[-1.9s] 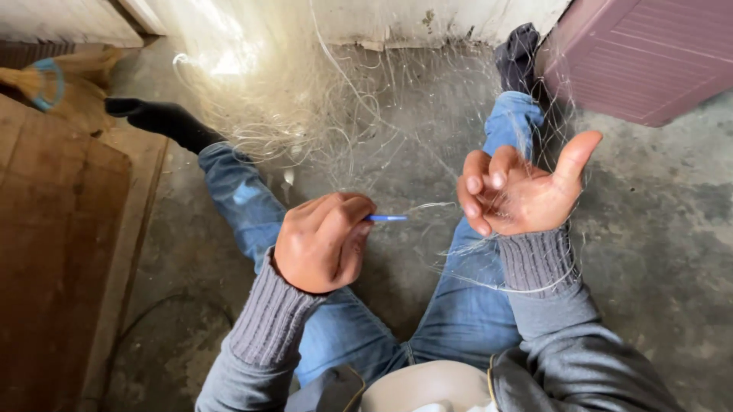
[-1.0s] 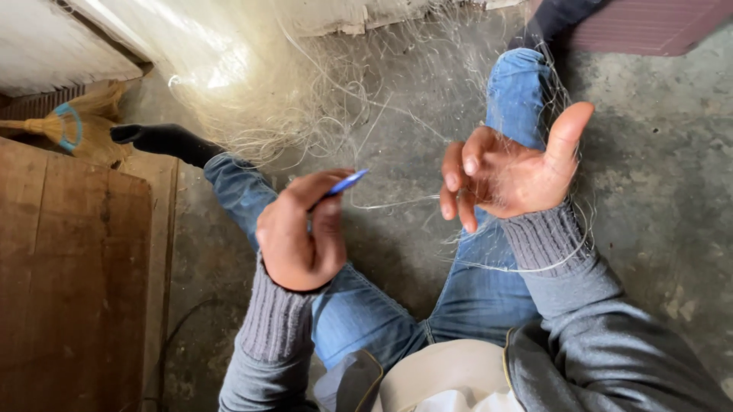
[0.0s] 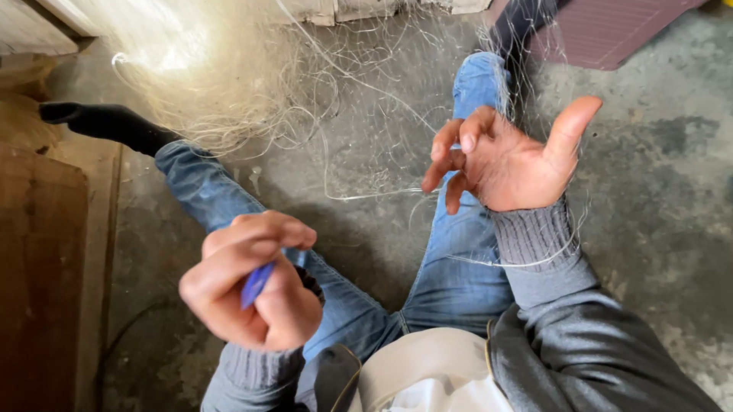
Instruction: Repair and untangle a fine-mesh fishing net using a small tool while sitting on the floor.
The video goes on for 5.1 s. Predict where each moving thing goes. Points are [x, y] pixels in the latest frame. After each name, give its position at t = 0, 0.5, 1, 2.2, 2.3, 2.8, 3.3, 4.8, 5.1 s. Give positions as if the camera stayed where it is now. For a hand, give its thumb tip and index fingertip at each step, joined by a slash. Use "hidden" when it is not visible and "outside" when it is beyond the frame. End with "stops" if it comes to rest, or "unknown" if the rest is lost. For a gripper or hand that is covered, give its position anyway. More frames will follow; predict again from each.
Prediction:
blue netting needle: [257, 283] [389, 203] [345, 150] [258, 215] [258, 218] [263, 204] [289, 206] [359, 197] [321, 187]
fine-mesh translucent fishing net: [304, 66] [287, 70] [271, 65] [222, 57] [226, 60] [241, 75] [252, 96] [275, 104] [278, 107]
left hand: [265, 267]/[258, 254] [367, 215]/[374, 201] [338, 162]/[355, 156] [257, 219]/[276, 213] [257, 221]/[275, 214] [263, 216]/[280, 207] [283, 211]/[303, 205] [357, 210]/[374, 199] [319, 196]/[339, 188]
right hand: [595, 107]/[469, 151] [598, 124]/[470, 165] [549, 110]/[449, 190] [403, 113]/[359, 100] [381, 134]/[360, 123] [463, 112]/[460, 129] [455, 124]/[429, 100] [550, 133]/[530, 156] [533, 150]/[514, 169]

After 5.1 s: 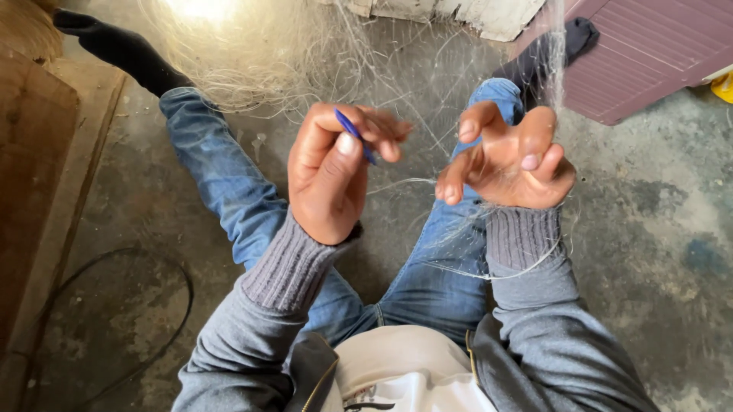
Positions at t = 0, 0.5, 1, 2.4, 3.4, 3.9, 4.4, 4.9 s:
blue netting needle: [355, 136] [366, 140] [353, 130] [421, 130] [464, 172] [580, 374] [417, 149] [430, 163]
fine-mesh translucent fishing net: [323, 57] [335, 55] [344, 52] [352, 54] [328, 55] [329, 72] [330, 67] [328, 64]
left hand: [353, 143]/[370, 143] [362, 142]/[375, 141] [348, 147]/[369, 146] [396, 123]/[401, 129] [458, 155]/[470, 168] [560, 351]/[556, 352] [398, 151]/[402, 153] [419, 165]/[423, 155]
right hand: [549, 152]/[528, 166] [546, 135]/[525, 150] [525, 151]/[500, 161] [520, 160]/[498, 171] [498, 163]/[479, 167] [530, 169]/[476, 163] [545, 190]/[473, 168] [539, 183]/[476, 172]

